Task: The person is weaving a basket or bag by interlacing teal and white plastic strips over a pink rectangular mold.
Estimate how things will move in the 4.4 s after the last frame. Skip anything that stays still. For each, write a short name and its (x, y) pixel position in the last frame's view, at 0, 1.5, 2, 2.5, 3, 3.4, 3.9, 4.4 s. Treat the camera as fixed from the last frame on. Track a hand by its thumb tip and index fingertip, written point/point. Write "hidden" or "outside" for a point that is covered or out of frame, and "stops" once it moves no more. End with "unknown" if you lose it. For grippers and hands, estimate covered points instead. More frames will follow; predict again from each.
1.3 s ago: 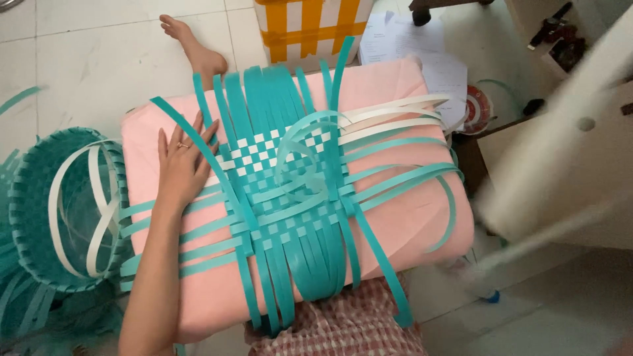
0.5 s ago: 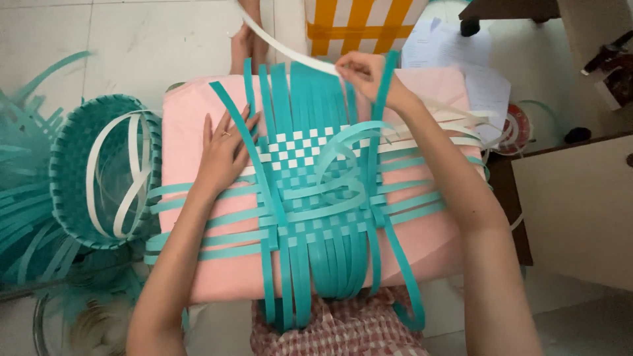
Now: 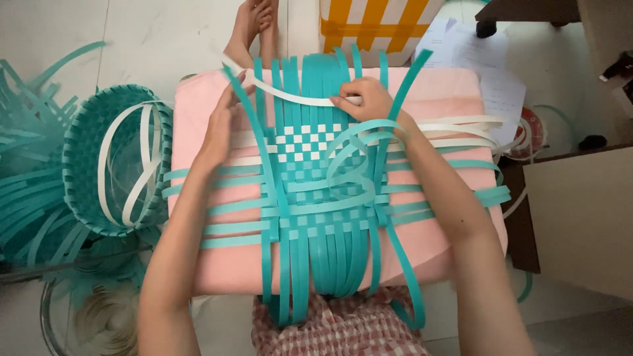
long white plastic strip: (348, 101) (301, 99) (297, 101) (294, 103) (293, 105) (292, 114) (361, 97) (359, 67)
left hand: (237, 103)/(243, 74) (267, 110)/(247, 87) (257, 115)/(241, 81) (259, 119)/(248, 81) (252, 125)/(244, 88) (258, 113)/(254, 104) (270, 122)/(278, 113) (268, 127)/(280, 109)
right hand: (333, 94)/(349, 107) (305, 97)/(303, 89) (303, 102)/(302, 97) (300, 103)/(301, 102) (300, 107)/(300, 103) (297, 116)/(300, 111) (295, 122)/(293, 109) (304, 93)/(312, 97)

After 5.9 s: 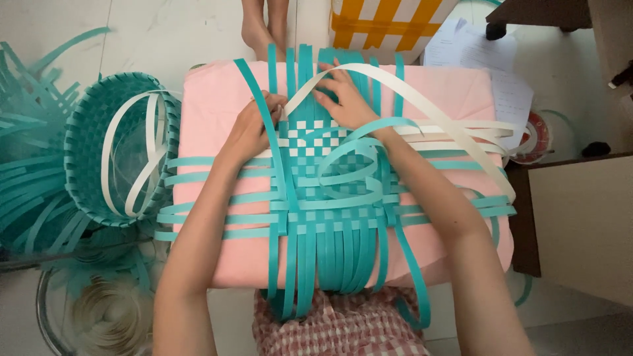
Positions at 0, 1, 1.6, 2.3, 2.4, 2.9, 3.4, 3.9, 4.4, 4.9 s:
long white plastic strip: (396, 84) (395, 88) (389, 107) (391, 111) (393, 110) (405, 111) (401, 77) (388, 67) (363, 98) (406, 79)
left hand: (280, 113)/(286, 103) (288, 111)/(282, 99) (259, 114)/(266, 104) (280, 119)/(293, 99) (284, 119)/(298, 100) (297, 128)/(306, 102) stops
right hand: (316, 99)/(311, 90) (316, 118)/(308, 114) (315, 111)/(317, 107) (311, 116)/(312, 109) (310, 116)/(311, 110) (317, 98)/(317, 94) (350, 109)/(345, 76) (342, 113)/(336, 95) (325, 104)/(317, 95) (334, 95)/(329, 85)

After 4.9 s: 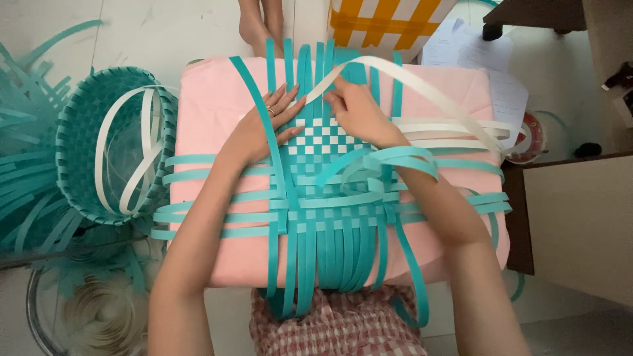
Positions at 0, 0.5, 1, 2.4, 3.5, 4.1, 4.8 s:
long white plastic strip: (405, 77) (383, 41) (396, 56) (409, 107) (413, 112) (409, 109) (361, 111)
right hand: (332, 93)/(327, 83) (327, 99)/(326, 85) (330, 116)/(321, 98) (329, 114)/(330, 110) (329, 115)/(329, 112) (328, 117)/(328, 113) (344, 104)/(344, 103)

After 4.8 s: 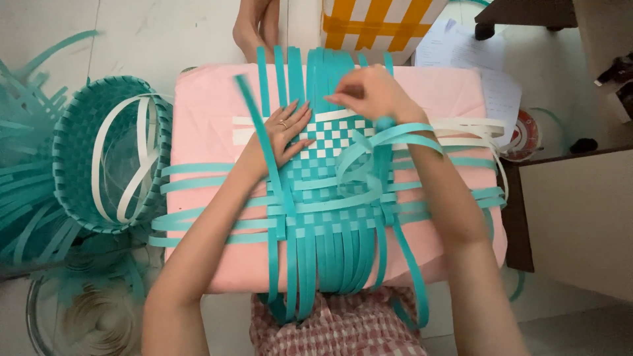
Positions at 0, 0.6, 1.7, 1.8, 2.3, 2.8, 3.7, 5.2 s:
long white plastic strip: (354, 112) (413, 103) (420, 82) (419, 80) (415, 82) (418, 111) (418, 125) (418, 75)
right hand: (337, 106)/(337, 104) (353, 127)/(349, 110) (336, 119)/(339, 92) (339, 114)/(343, 92) (341, 119)/(344, 99) (346, 117)/(351, 115) (346, 129)/(353, 125) (333, 115)/(337, 95)

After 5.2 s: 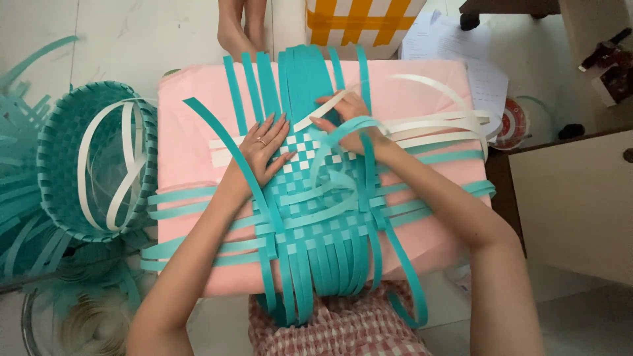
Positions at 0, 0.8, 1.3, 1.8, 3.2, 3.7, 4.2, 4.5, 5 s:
long white plastic strip: (396, 76) (394, 97) (397, 90) (396, 97) (394, 106) (398, 120) (402, 121) (386, 84) (384, 80)
left hand: (291, 154)/(292, 123) (292, 154)/(292, 122) (292, 153)/(291, 121) (292, 153)/(292, 121) (291, 154)/(290, 123) (294, 142)/(302, 109) (314, 145)/(323, 115) stops
right hand: (313, 122)/(316, 101) (334, 117)/(331, 89) (330, 125)/(322, 111) (328, 130)/(324, 106) (336, 126)/(326, 118) (338, 124)/(324, 121) (344, 117)/(332, 104) (343, 113)/(356, 120) (332, 122)/(331, 97)

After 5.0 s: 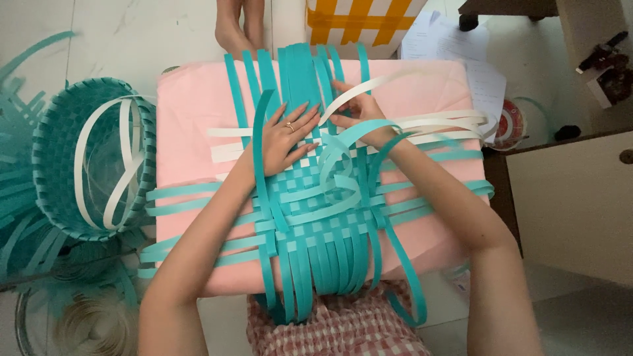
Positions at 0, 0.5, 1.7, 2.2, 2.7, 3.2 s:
long white plastic strip: (386, 78) (396, 120) (395, 63) (414, 133) (398, 132) (428, 90)
right hand: (333, 119)/(333, 95) (352, 134)/(342, 131) (353, 114)/(356, 82) (360, 130)/(364, 122) (362, 141)/(363, 116) (385, 100)/(409, 49)

